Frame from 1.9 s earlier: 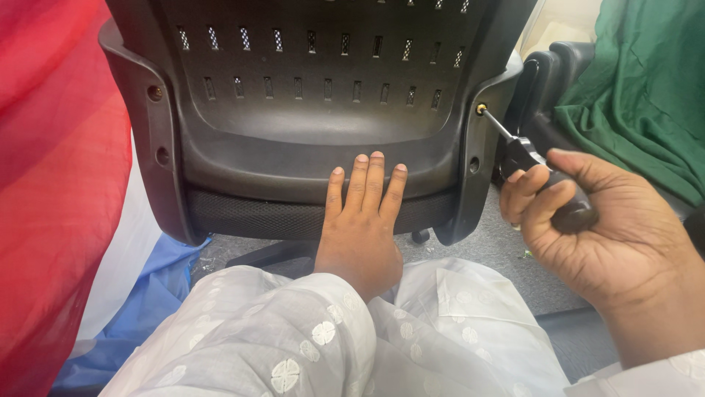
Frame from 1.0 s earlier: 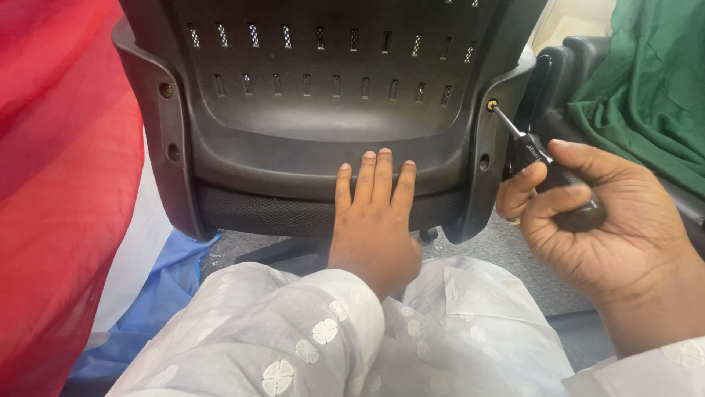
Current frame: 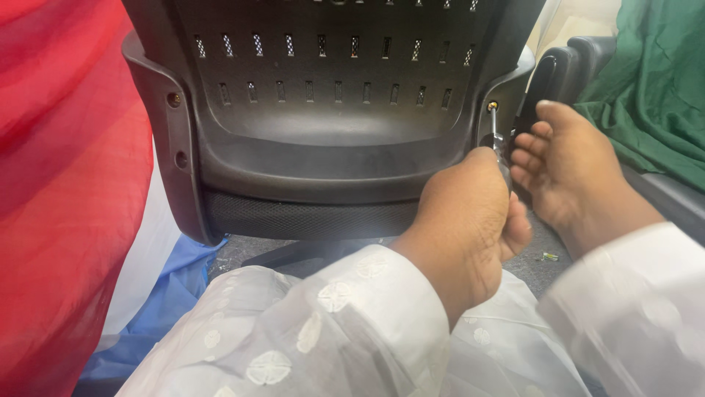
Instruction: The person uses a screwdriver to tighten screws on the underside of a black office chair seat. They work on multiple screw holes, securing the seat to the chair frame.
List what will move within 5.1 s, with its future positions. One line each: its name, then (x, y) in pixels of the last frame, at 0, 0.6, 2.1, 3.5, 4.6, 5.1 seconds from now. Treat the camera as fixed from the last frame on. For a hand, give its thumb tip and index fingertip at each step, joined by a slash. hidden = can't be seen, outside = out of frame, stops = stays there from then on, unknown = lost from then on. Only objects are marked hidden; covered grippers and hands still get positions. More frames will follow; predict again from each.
black-handled screwdriver: (498, 160) (480, 169) (444, 211) (433, 198) (414, 195) (430, 193)
black office chair with perforated back: (331, 117) (330, 114) (325, 92) stops
left hand: (490, 164)/(509, 180) (464, 195)/(465, 193) (424, 215)/(445, 228) (429, 176)/(452, 206) (393, 188)/(409, 212) (398, 188)/(420, 219)
right hand: (543, 110)/(531, 130) (524, 98)/(479, 124) (495, 137)/(460, 156) (495, 139)/(459, 157) stops

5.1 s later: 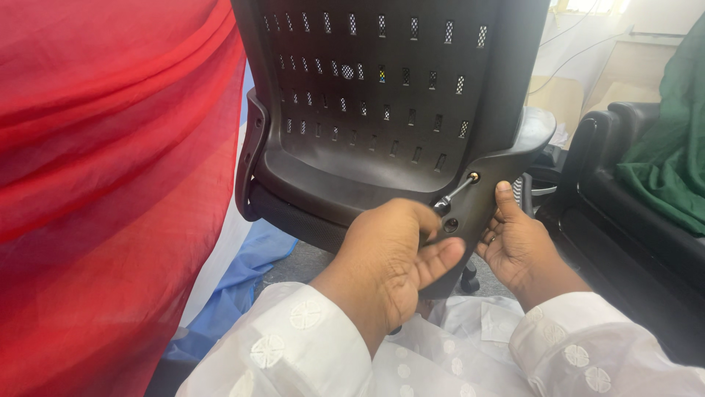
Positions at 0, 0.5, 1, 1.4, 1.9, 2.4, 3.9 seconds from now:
black-handled screwdriver: (437, 210) (441, 212) (453, 216) (446, 217) (445, 216) (450, 213) (450, 214)
left hand: (415, 204)/(430, 229) (436, 218)/(436, 222) (443, 230)/(448, 238) (422, 199)/(444, 217) (419, 195)/(454, 221) (448, 219)/(445, 225) (451, 211)/(450, 222)

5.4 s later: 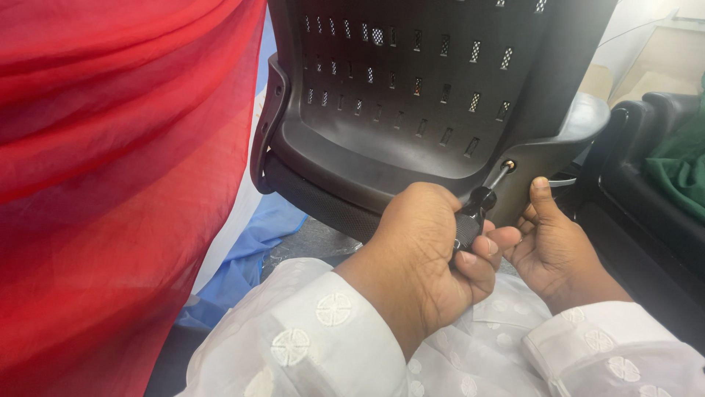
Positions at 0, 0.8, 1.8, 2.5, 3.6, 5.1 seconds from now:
left hand: (457, 203)/(487, 223) (489, 216)/(499, 230) (482, 201)/(477, 205) (488, 232)/(480, 236) (471, 217)/(467, 234) (466, 213)/(487, 230)
right hand: (544, 178)/(506, 194) (544, 178)/(510, 197) (545, 167)/(504, 187) (530, 151)/(514, 158) (530, 156)/(512, 162) (525, 154)/(508, 160)

